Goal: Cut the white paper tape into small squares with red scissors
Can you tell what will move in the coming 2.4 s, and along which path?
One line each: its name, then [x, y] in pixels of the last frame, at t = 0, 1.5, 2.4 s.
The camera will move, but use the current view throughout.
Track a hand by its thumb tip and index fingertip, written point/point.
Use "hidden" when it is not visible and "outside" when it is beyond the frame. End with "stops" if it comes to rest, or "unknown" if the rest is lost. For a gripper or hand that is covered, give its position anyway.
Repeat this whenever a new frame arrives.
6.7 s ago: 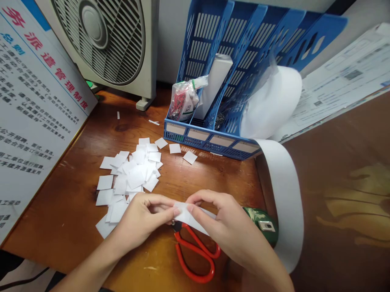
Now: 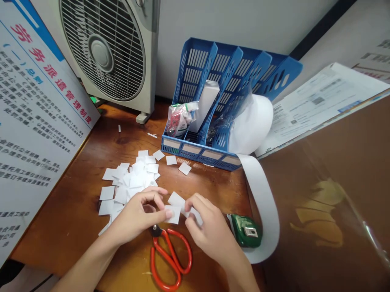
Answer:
long white paper tape: [270, 235] [264, 226] [263, 231]
left hand: [173, 213]/[162, 216] [183, 213]/[178, 205] [178, 209]/[177, 211]
right hand: [194, 217]/[188, 214] [187, 207]/[183, 211] [193, 220]/[187, 217]

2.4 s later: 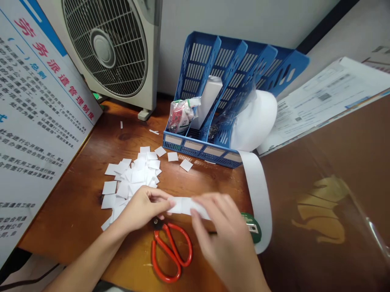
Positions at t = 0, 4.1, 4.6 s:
long white paper tape: [263, 223] [257, 236] [264, 224]
left hand: [179, 203]/[178, 206] [178, 206]/[177, 214] [175, 204]/[175, 211]

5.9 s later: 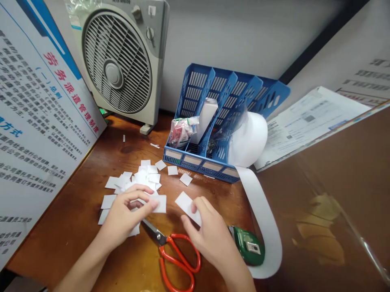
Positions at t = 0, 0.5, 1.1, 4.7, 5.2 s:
small white paper square: [158, 204] [179, 221] [180, 227] [178, 222] [175, 219]
left hand: [156, 200]/[151, 208] [179, 224]/[170, 226] [184, 223]/[182, 223] [179, 217]/[178, 220] [176, 215]/[175, 219]
right hand: [191, 217]/[195, 219] [191, 225]/[181, 218] [187, 222]/[182, 228] unknown

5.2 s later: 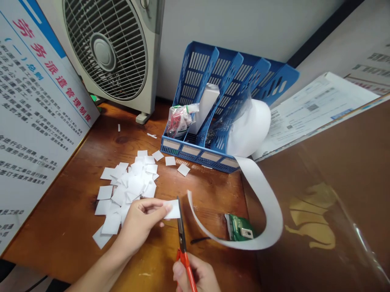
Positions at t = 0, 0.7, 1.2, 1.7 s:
long white paper tape: [272, 227] [264, 233] [268, 226] [272, 228]
left hand: [173, 205]/[171, 209] [139, 173]/[136, 187] [171, 206]/[162, 212] [179, 209]/[171, 200]

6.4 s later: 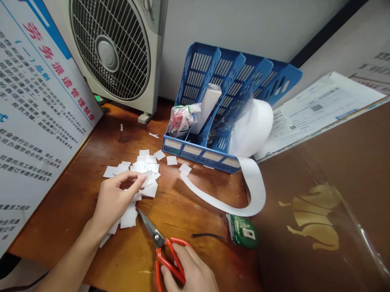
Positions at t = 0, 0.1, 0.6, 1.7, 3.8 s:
red-handled scissors: [163, 247] [163, 245] [167, 245] [167, 245] [191, 249]
long white paper tape: [250, 208] [250, 208] [257, 207] [249, 193] [231, 200]
small white paper square: [146, 178] [146, 176] [147, 171] [180, 205] [178, 205]
left hand: [146, 178]/[144, 181] [145, 176]/[143, 183] [147, 173]/[147, 176] [182, 204]/[178, 195] [176, 204]/[177, 200]
right hand: [173, 264]/[167, 244] [172, 259]/[167, 241] [194, 190]/[193, 183] [194, 199]/[186, 204] [187, 267]/[181, 271]

